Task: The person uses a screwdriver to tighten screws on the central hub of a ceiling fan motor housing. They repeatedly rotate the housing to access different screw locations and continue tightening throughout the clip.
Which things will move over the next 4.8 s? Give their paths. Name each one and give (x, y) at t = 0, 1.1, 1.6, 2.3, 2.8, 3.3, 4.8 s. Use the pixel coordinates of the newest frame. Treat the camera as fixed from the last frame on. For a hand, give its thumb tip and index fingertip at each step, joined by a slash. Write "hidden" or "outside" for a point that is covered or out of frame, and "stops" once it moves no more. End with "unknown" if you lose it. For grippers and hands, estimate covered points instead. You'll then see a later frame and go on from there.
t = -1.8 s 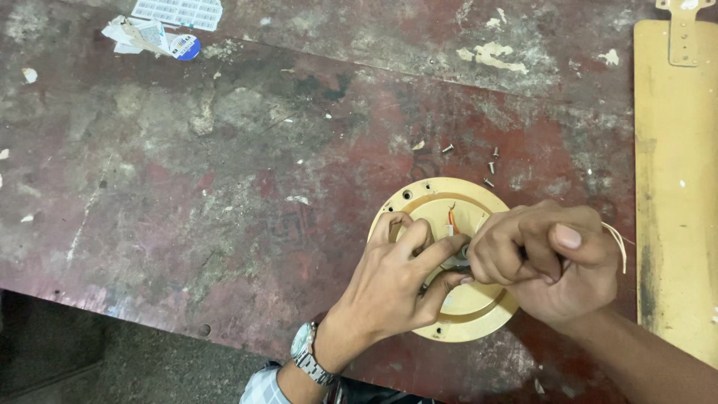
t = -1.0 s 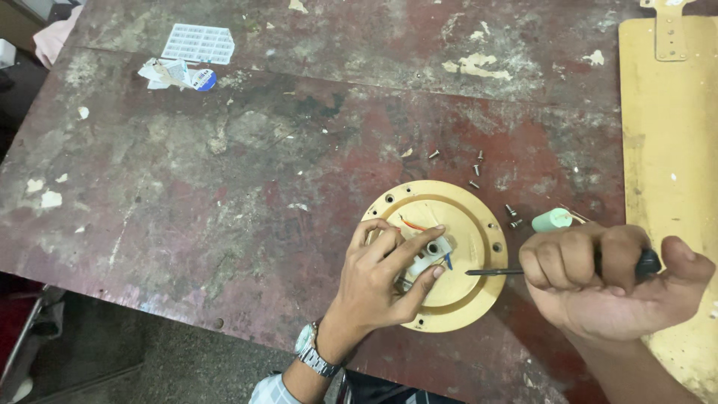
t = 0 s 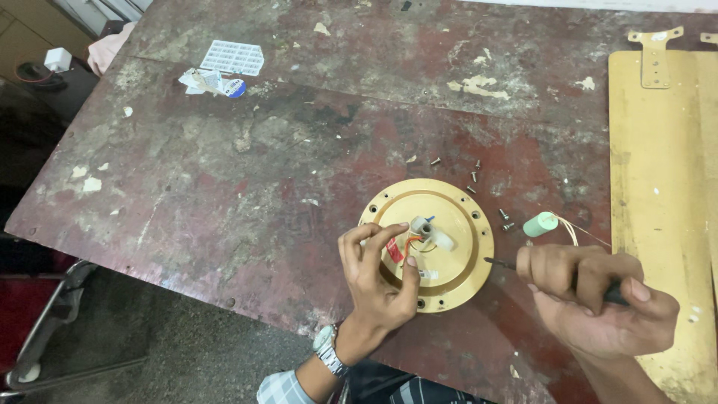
dark-handled screwdriver: (561, 281) (471, 262) (465, 263) (502, 262) (550, 269) (484, 242) (468, 228)
left hand: (409, 257)/(400, 226) (414, 249)/(421, 230) (405, 251)/(418, 223) (420, 261)/(411, 231) (414, 252)/(412, 230) (418, 250)/(411, 229) (423, 251)/(416, 221)
right hand: (640, 294)/(600, 302) (426, 257)/(433, 221) (437, 250)/(432, 223) (464, 242)/(467, 226) (535, 257)/(529, 282) (535, 200)/(526, 253) (513, 182)/(512, 225)

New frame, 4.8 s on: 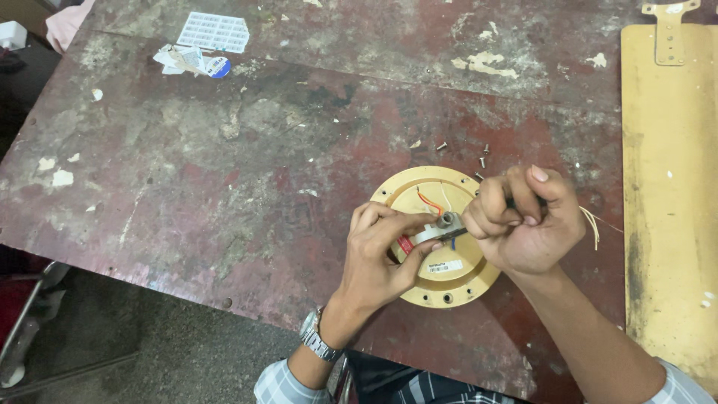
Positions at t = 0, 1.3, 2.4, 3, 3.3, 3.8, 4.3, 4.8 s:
dark-handled screwdriver: (488, 221) (476, 216) (521, 260) (493, 282) (504, 278) (522, 249) (470, 226) (472, 218)
left hand: (439, 247)/(433, 215) (447, 246)/(446, 212) (441, 247)/(441, 213) (443, 251)/(437, 218) (431, 259)/(429, 223) (428, 254)/(425, 238) (425, 229)/(431, 207) (428, 236)/(442, 219)
right hand: (540, 172)/(535, 217) (519, 164)/(526, 203) (595, 257)/(542, 271) (506, 293)/(497, 268) (521, 284)/(509, 268) (529, 263)/(517, 242) (457, 237)/(462, 212) (465, 231)/(461, 209)

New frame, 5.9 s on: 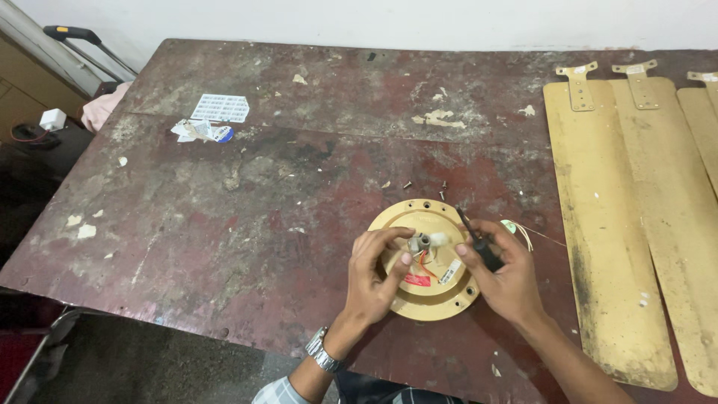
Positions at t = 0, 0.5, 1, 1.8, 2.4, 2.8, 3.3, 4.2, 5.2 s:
round gold fan motor housing: (424, 259) (427, 256) (426, 258) (426, 269) (434, 269) (420, 270) (378, 258) (390, 273) (387, 274)
dark-handled screwdriver: (479, 242) (501, 269) (494, 277) (495, 273) (499, 278) (489, 286) hidden hidden hidden
left hand: (409, 257)/(408, 236) (377, 240)/(372, 211) (362, 239)/(381, 214) (448, 275)/(446, 236) (445, 242)/(427, 237) (400, 234)/(387, 247) (314, 224)/(332, 238) (334, 224)/(347, 249) (378, 243)/(367, 260)
right hand: (460, 248)/(466, 226) (470, 293)/(494, 249) (457, 322)/(486, 249) (476, 283)/(478, 263) (466, 308)/(491, 250) (479, 286)/(477, 268) (394, 334)/(420, 209) (394, 340)/(424, 211) (449, 306)/(444, 268)

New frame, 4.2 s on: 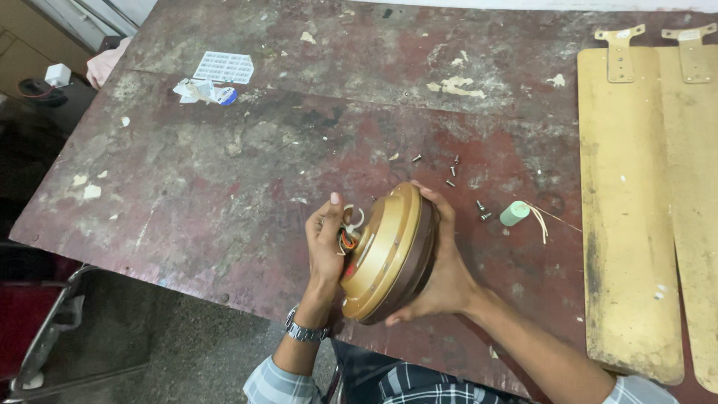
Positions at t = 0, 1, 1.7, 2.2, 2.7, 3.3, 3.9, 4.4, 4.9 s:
round gold fan motor housing: (389, 252) (386, 254) (381, 255) (391, 270) (388, 272) (376, 263) (376, 259) (379, 258) (373, 259)
dark-handled screwdriver: hidden hidden hidden hidden hidden hidden (444, 240) (454, 237) (441, 255)
left hand: (333, 196)/(347, 224) (377, 221)/(365, 238) (387, 238)/(367, 251) (388, 252)/(378, 264) (385, 246)/(373, 259) (367, 228)/(357, 244) (328, 224)/(326, 231) (351, 258)/(336, 221) (324, 250)/(315, 226)
right hand: (388, 322)/(430, 189) (451, 287)/(450, 248) (431, 261)/(437, 210) (402, 239)/(399, 188) (400, 245)/(384, 208) (413, 306)/(406, 236) (455, 260)/(456, 238) (458, 247)/(450, 238) (424, 263)/(433, 225)

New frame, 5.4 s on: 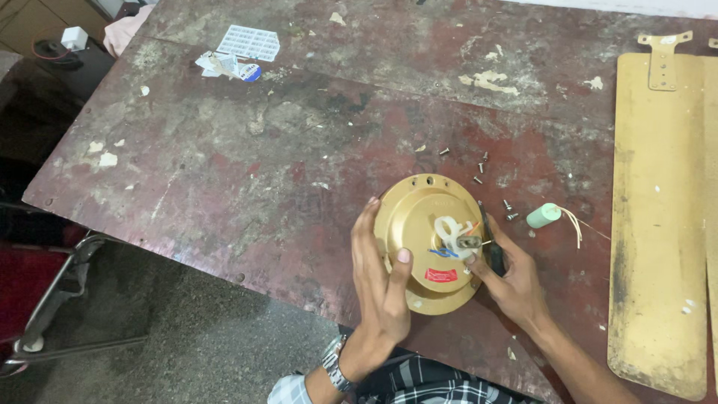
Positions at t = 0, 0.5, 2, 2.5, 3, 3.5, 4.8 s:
round gold fan motor housing: (430, 242) (436, 246) (447, 243) (439, 242) (435, 239) (434, 240) (442, 241)
dark-handled screwdriver: (490, 244) (494, 247) (520, 232) (499, 237) (474, 237) (468, 235) (486, 260)
left hand: (402, 248)/(373, 202) (453, 286)/(402, 211) (439, 289)/(428, 221) (414, 286)/(396, 213) (428, 226)/(421, 210) (435, 231)/(414, 225) (441, 234)/(435, 215)
right hand: (467, 256)/(483, 215) (477, 244)/(476, 222) (493, 239)/(496, 206) (458, 248)/(474, 225) (444, 250)/(460, 222) (445, 241)/(461, 221) (486, 261)/(480, 248)

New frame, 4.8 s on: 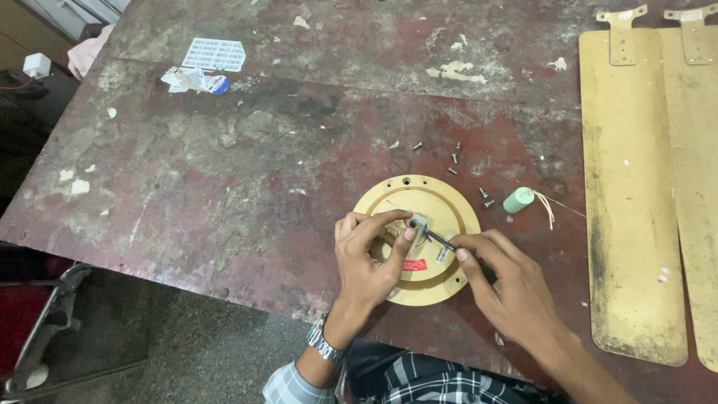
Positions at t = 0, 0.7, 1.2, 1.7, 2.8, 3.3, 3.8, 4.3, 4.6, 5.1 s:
dark-handled screwdriver: (462, 252) (465, 258) (465, 255) (461, 259) (474, 256) (456, 253) (449, 243) stops
left hand: (415, 231)/(408, 213) (413, 230)/(408, 212) (412, 231)/(409, 216) (412, 229)/(408, 216) (406, 230)/(408, 213) (402, 225)/(406, 212) (406, 241)/(408, 217) (409, 246)/(408, 219) stops
right hand: (462, 254)/(456, 241) (457, 257)/(452, 238) (455, 254)/(453, 240) (451, 258)/(452, 246) (465, 261)/(472, 228) (451, 265)/(450, 240) (445, 256)/(445, 230) (443, 254)/(451, 223) (446, 257)/(452, 225) (446, 252)/(448, 218)

